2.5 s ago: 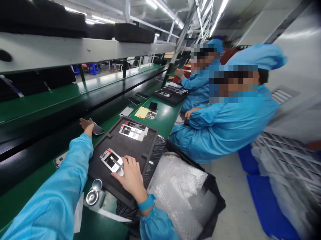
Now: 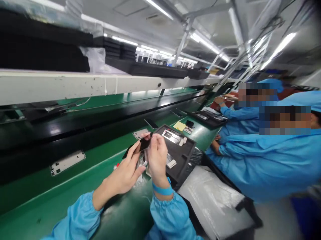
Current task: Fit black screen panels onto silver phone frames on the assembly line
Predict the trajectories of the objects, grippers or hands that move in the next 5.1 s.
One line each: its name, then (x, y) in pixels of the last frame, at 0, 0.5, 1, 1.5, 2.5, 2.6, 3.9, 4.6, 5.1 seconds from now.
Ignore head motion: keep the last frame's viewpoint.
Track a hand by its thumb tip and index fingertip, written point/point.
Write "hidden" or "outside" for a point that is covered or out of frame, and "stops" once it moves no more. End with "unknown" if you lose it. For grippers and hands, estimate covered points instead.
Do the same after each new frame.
silver phone frame: (141, 159) (105, 151) (115, 171) (112, 157) (115, 150) (117, 153) (117, 157) (111, 151) (139, 122)
black screen panel: (144, 144) (98, 122) (114, 130) (152, 149) (120, 155) (121, 152) (122, 156) (116, 150) (142, 122)
left hand: (145, 166)/(145, 144) (89, 128)/(111, 126) (96, 137)/(126, 134) (87, 132)/(111, 126) (100, 131)/(104, 126) (105, 134)/(106, 128) (102, 132)/(114, 134) (86, 134)/(96, 130) (128, 109)/(132, 111)
right hand: (153, 136)/(147, 137) (121, 163)/(122, 166) unknown

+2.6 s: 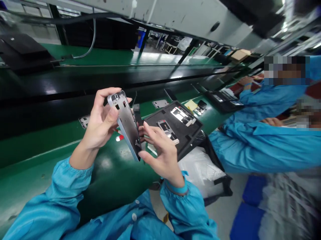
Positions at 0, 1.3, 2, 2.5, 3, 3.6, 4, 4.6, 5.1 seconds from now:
silver phone frame: (126, 125) (120, 130) (109, 121) (147, 92) (148, 99) (157, 98) (166, 96) stops
black screen panel: (137, 127) (121, 130) (110, 120) (147, 92) (148, 99) (157, 98) (166, 96) stops
silver phone frame: (160, 104) (160, 104) (160, 104) (160, 104) (160, 104) (241, 89) (209, 82) (152, 159) (152, 143)
black screen panel: (168, 131) (168, 131) (168, 131) (168, 131) (166, 129) (167, 132) (173, 129) (160, 122) (157, 121)
left hand: (115, 98)/(115, 90) (111, 94)/(126, 101) (86, 93)/(100, 92) (142, 71)/(145, 74) (158, 92)/(154, 87) (179, 94)/(176, 91) (175, 71)/(166, 63) (149, 125)/(166, 127) (157, 149)/(156, 122)
right hand: (136, 152)/(138, 123) (149, 134)/(133, 143) (125, 147)/(123, 155) (177, 125)/(174, 129) (165, 137)/(171, 130) (163, 138)/(171, 132) (173, 132)/(176, 136) (176, 135)/(163, 138) (167, 114)/(161, 113)

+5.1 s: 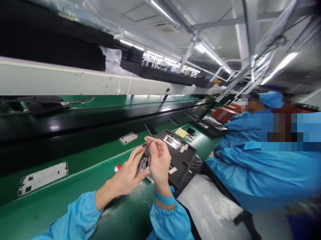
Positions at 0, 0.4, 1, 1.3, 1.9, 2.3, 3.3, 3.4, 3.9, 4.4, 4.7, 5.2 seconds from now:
silver phone frame: (142, 165) (111, 149) (116, 166) (117, 174) (115, 153) (111, 150) (114, 152) (116, 154) (114, 151) (122, 173) (121, 165) (107, 152)
black screen panel: (146, 148) (110, 124) (129, 136) (154, 154) (136, 166) (127, 165) (125, 156) (122, 150) (115, 151) (125, 172) (124, 165) (109, 152)
left hand: (149, 173)/(147, 149) (106, 133)/(116, 127) (105, 136)/(132, 138) (98, 135)/(126, 136) (94, 127)/(108, 120) (93, 127)/(105, 120) (103, 141)/(105, 131) (110, 147)/(109, 134) (107, 141)/(112, 130) (119, 143)/(133, 148) (111, 138)/(123, 141) (93, 126)/(102, 126)
right hand: (151, 142)/(149, 141) (127, 155)/(129, 161) (141, 148)/(128, 154) (159, 160)/(140, 157) (138, 190)/(136, 161) (132, 190)/(128, 161) (122, 178)/(123, 148) (121, 178)/(123, 148) (109, 173)/(114, 150) (140, 146)/(131, 163) (132, 153)/(125, 162) (121, 167)/(123, 183)

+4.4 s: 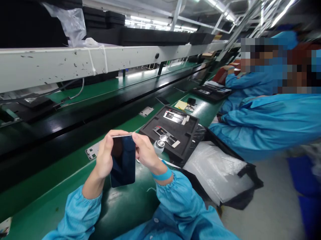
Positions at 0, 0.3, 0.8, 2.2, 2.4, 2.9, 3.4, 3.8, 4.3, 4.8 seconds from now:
silver phone frame: (123, 160) (123, 153) (106, 143) hidden (143, 113) stops
black screen panel: (123, 160) (123, 153) (106, 143) hidden (143, 113) stops
silver phone frame: (146, 111) (146, 111) (146, 111) (146, 111) (146, 111) (148, 109) (110, 139) (122, 163) (136, 167) (147, 153)
black screen panel: (167, 136) (167, 136) (167, 136) (164, 134) (165, 136) (169, 136) (173, 139) (190, 131) (127, 139) (136, 149)
left hand: (109, 133)/(127, 134) (99, 129)/(115, 129) (77, 121)/(89, 119) unknown
right hand: (133, 131)/(129, 149) (126, 139)/(123, 150) (120, 155)/(128, 168) (166, 142)/(167, 134) (167, 142)/(168, 133) (168, 142)/(173, 133) (171, 138)/(174, 137) (190, 132)/(190, 130) (147, 149)/(139, 136) (143, 140)/(141, 140)

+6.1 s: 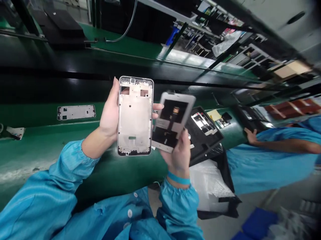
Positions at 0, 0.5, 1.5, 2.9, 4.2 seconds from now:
silver phone frame: (135, 116) (133, 110) (150, 116) (138, 117) (181, 94)
black screen panel: (173, 122) (162, 134) (144, 116) (135, 118) (166, 94)
left hand: (118, 72)/(152, 86) (113, 66)/(138, 65) (147, 94)/(152, 84) (122, 71)/(132, 78) (190, 73)/(184, 69)
right hand: (181, 127)/(158, 122) (155, 159)/(163, 131) (134, 139)/(142, 113) (143, 140)/(143, 157) (183, 137)/(189, 132)

